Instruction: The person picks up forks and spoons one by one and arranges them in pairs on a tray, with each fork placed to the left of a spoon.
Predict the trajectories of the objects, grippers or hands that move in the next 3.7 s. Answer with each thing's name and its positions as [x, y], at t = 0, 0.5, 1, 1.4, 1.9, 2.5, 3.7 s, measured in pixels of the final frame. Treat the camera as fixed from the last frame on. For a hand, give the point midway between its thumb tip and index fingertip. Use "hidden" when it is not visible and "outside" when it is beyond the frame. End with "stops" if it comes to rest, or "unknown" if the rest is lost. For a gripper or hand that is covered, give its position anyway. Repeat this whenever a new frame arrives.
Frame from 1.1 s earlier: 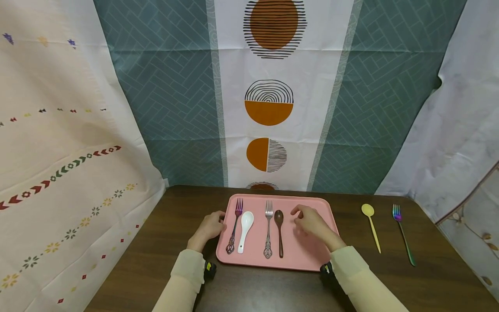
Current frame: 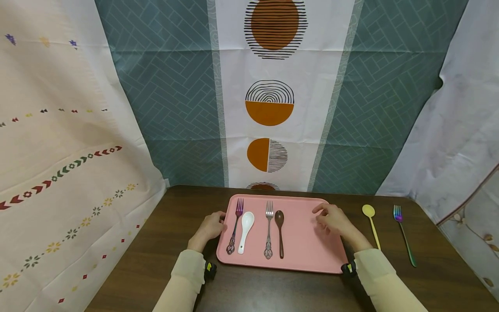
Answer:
right hand: [313, 216] [326, 213] [342, 213] [355, 214] [367, 217] [379, 216] [402, 221]

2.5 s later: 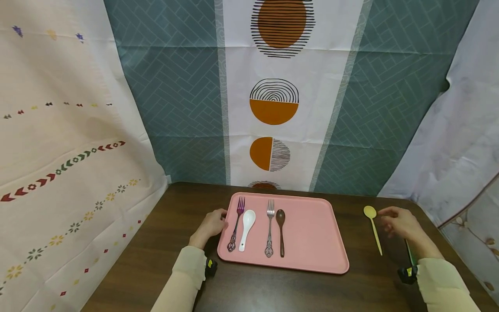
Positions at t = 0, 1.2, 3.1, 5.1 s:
right hand: [380, 217] [403, 223] unknown

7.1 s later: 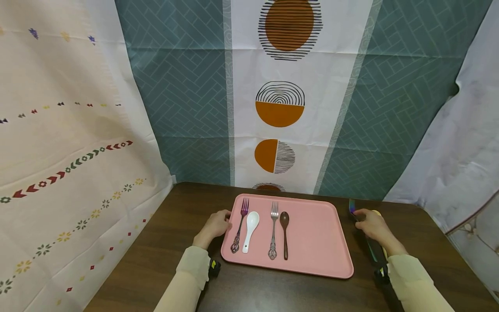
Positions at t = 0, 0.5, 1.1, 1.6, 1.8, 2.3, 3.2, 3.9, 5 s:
iridescent rainbow fork: [363, 232] [359, 231] [350, 230] [338, 230] [335, 230] [330, 231] [319, 232] [314, 233] [310, 234]
right hand: [356, 220] [351, 219] [341, 218] [329, 219] [326, 219] [321, 221] [311, 223] [308, 223] [305, 225]

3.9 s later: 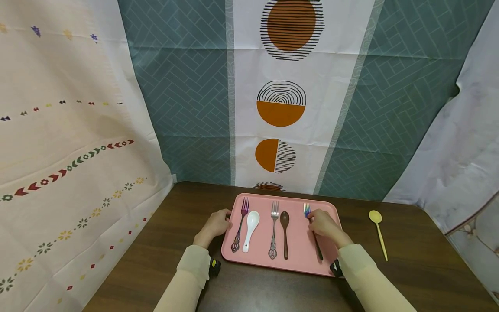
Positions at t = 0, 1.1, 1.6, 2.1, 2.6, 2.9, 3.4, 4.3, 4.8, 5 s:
right hand: [308, 223] [306, 224] [306, 225] [306, 224] [305, 223] [304, 223] [309, 222] [321, 216] [330, 215] [335, 214]

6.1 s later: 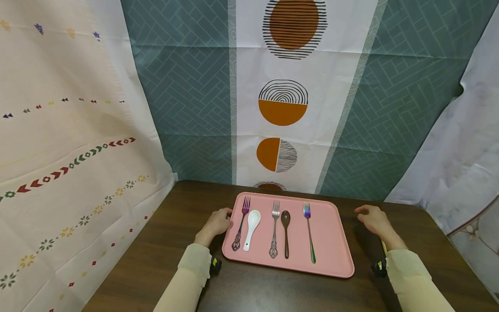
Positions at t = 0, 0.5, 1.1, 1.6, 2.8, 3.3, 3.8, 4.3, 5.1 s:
yellow spoon: [384, 244] [384, 244] [384, 244] [380, 235] [381, 235] [381, 235] [374, 232] [366, 229] [352, 226]
right hand: [357, 213] [366, 214] [376, 219] [378, 222] [379, 227] [378, 227] unknown

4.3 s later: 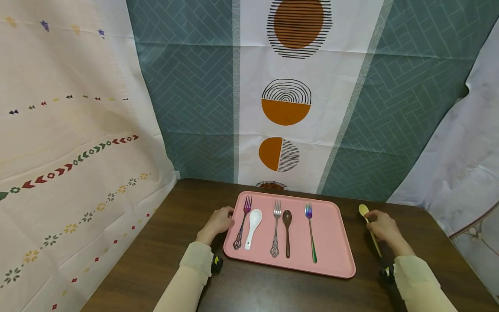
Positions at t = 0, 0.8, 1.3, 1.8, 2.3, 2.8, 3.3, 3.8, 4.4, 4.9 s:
yellow spoon: [371, 231] [359, 228] [354, 227] [346, 228] [340, 229] [335, 230] [331, 232] [326, 234] stops
right hand: [368, 221] [355, 220] [349, 219] [340, 221] [334, 223] [329, 224] [324, 225] [321, 227] stops

